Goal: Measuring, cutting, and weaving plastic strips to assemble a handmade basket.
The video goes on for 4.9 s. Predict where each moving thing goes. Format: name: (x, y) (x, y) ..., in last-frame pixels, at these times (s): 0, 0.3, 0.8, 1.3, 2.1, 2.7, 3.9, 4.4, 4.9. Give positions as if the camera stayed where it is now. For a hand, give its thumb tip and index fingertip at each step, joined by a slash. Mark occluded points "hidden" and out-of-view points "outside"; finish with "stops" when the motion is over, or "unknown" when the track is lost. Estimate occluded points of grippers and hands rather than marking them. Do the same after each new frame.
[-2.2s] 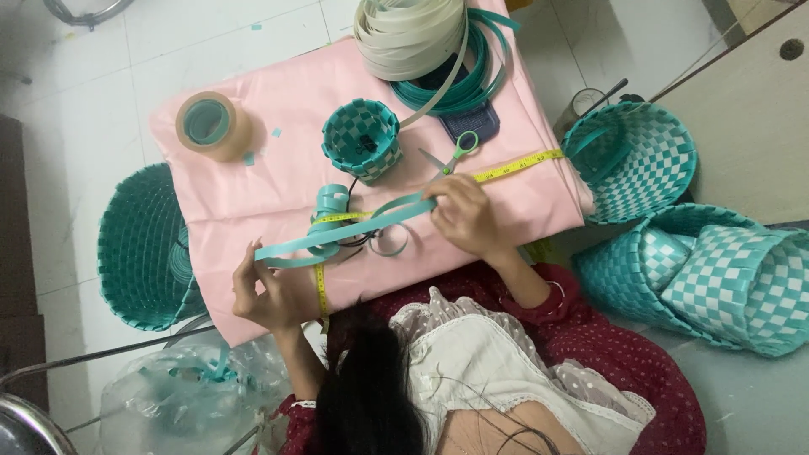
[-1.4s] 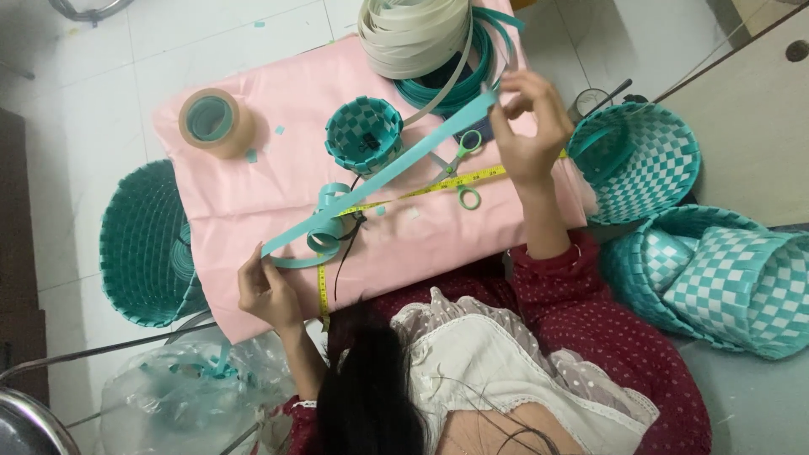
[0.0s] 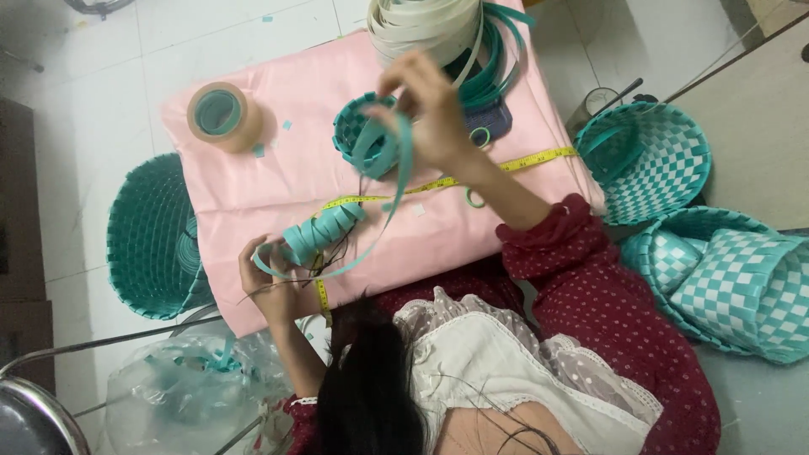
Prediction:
coiled bundle of teal plastic strips: (321, 233) (336, 180) (336, 191) (326, 208) (329, 212) (326, 202) (317, 190) (325, 195) (332, 196)
left hand: (278, 248)/(264, 238) (277, 247)/(249, 232) (374, 218)/(286, 192) (343, 206)/(306, 181) (340, 204)/(293, 176) (339, 201)/(294, 172) (333, 192)/(286, 156) (340, 200)/(284, 160) (345, 204)/(317, 169)
right hand: (361, 110)/(381, 97) (306, 134)/(310, 121) (304, 137)/(289, 120) (438, 27)/(442, 21) (338, 199)/(294, 193) (335, 198)/(317, 177) unknown

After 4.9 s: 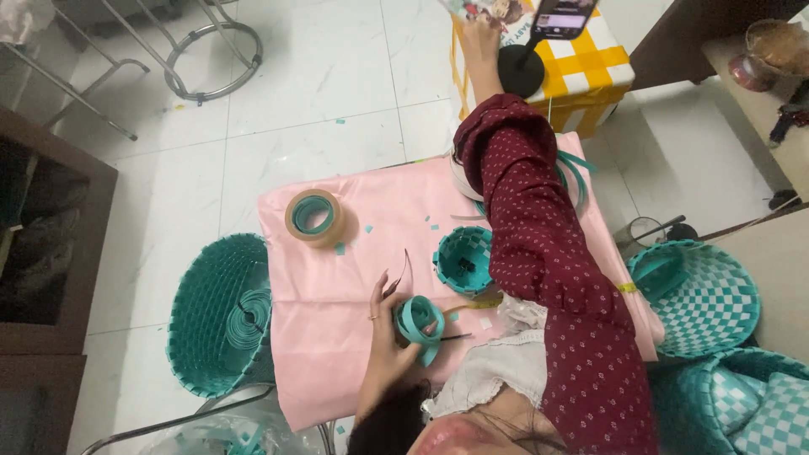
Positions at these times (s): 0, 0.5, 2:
coiled bundle of teal plastic strips: (420, 324) (409, 341) (419, 342)
notebook with cartoon cover: (487, 10) (475, 23) (475, 23)
black phone stand with phone: (522, 64) (541, 98) (562, 52)
left hand: (430, 333)/(410, 296) (395, 347)/(414, 273) (433, 326)/(421, 262)
right hand: (477, 30)/(479, 27) (531, 127)/(556, 120) (552, 48)/(553, 44)

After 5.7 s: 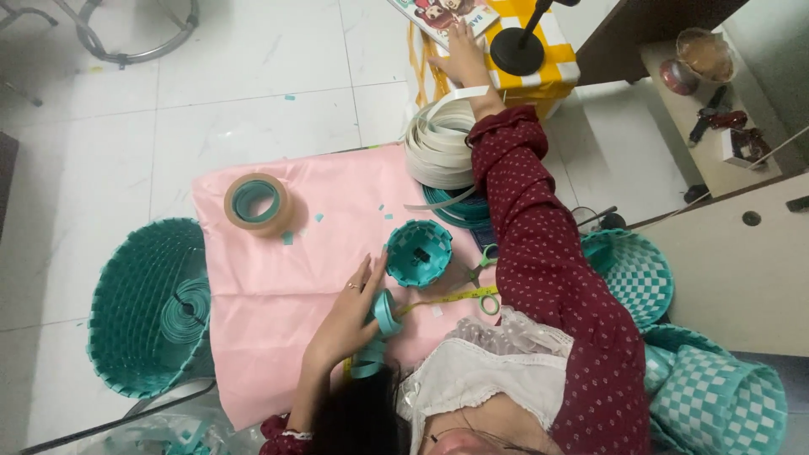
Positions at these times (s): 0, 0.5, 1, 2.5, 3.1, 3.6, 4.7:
coiled bundle of teal plastic strips: (378, 331) (392, 340) stops
small teal and white woven basket: (418, 254) (418, 254) (418, 254) (430, 270) (558, 248) (547, 307) (547, 307)
notebook with cartoon cover: (442, 15) (429, 74) (402, 197) (315, 207) (318, 213) (324, 207) (349, 208)
left hand: (374, 324)/(383, 254) (368, 319)/(384, 264) (390, 228)/(358, 178) (303, 232)/(317, 209) (301, 234)/(319, 218) (304, 231)/(308, 199) (297, 225)/(304, 213)

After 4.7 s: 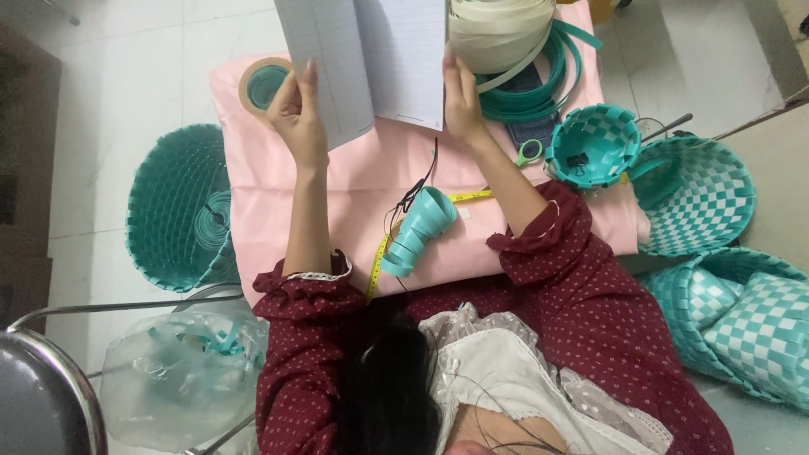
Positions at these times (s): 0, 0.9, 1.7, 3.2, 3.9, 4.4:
notebook with cartoon cover: (367, 63) (369, 72) (354, 85) (386, 57) (374, 69) (396, 73)
left hand: (308, 71)/(316, 62) (305, 87)/(309, 57) (343, 86)/outside (295, 73)/(300, 58) (300, 62)/(309, 81) (333, 80)/(356, 100)
right hand: (449, 64)/(429, 52) (432, 66)/(431, 87) (431, 80)/(429, 73) (491, 32)/outside (470, 46)/(493, 1) (447, 70)/(483, 8)

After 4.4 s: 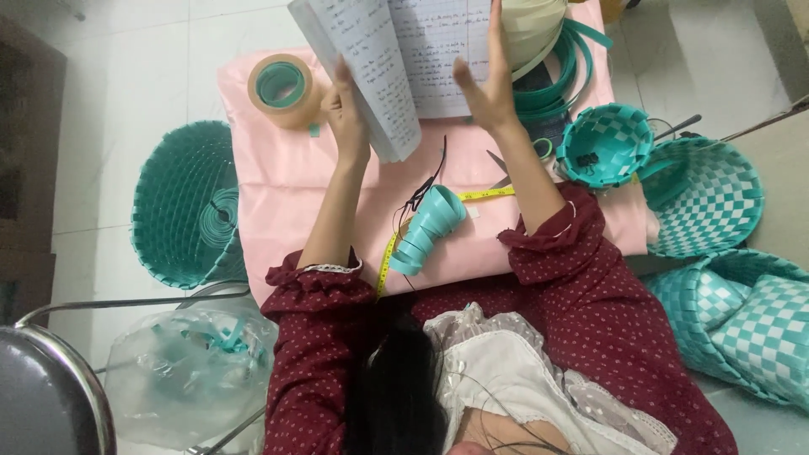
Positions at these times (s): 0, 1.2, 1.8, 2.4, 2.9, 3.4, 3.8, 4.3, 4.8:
notebook with cartoon cover: (402, 70) (389, 71) (381, 69) (381, 70) (379, 73) (380, 87) (386, 95) (371, 99) (343, 105)
left hand: (339, 76)/(361, 97) (315, 77)/(342, 87) (281, 61)/(305, 94) (275, 64)/(302, 91) (272, 66)/(309, 82) (277, 72)/(306, 89) (290, 84)/(299, 82) (278, 82)/(284, 73) (254, 94)/(255, 90)
right hand: (454, 68)/(492, 4) (480, 45)/(492, 4) (473, 47)/(500, 5) (474, 44)/(496, 6) (468, 48)/(494, 7) (459, 56)/(485, 24) (463, 65)/(484, 38) (447, 63)/(450, 49) (398, 106)/(395, 78)

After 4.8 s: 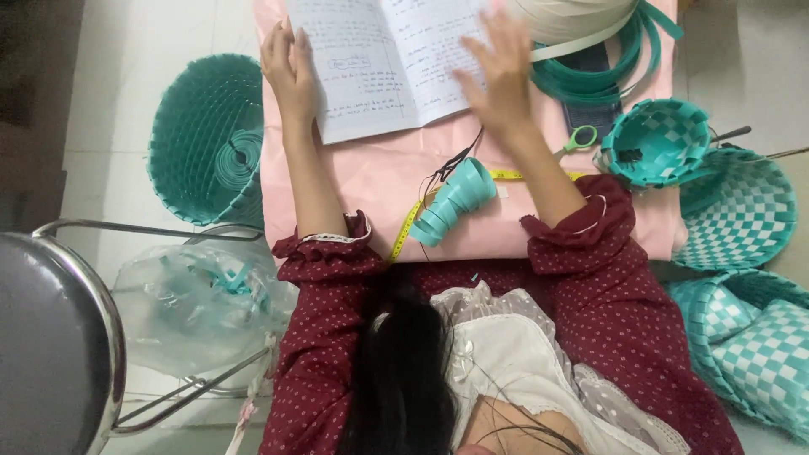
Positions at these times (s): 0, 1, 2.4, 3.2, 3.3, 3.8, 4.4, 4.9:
roll of brown packing tape: hidden (264, 58) (392, 22) (392, 22) (392, 22) (392, 22) (392, 22) (387, 15)
small ring of teal plastic strip: hidden hidden (298, 33) (329, 37) (324, 32) (390, 8) (391, 12) (385, 11)
left hand: (304, 38)/(304, 35) (243, 64)/(252, 75) (260, 2)/outside (358, 61)/(324, 31) (344, 59)/(321, 36) (397, 34)/outside (420, 51)/(378, 1) (408, 52)/(398, 27)
right hand: (455, 72)/(457, 39) (403, 133)/(394, 98) (410, 123)/(408, 99) (415, 120)/(413, 97) stops

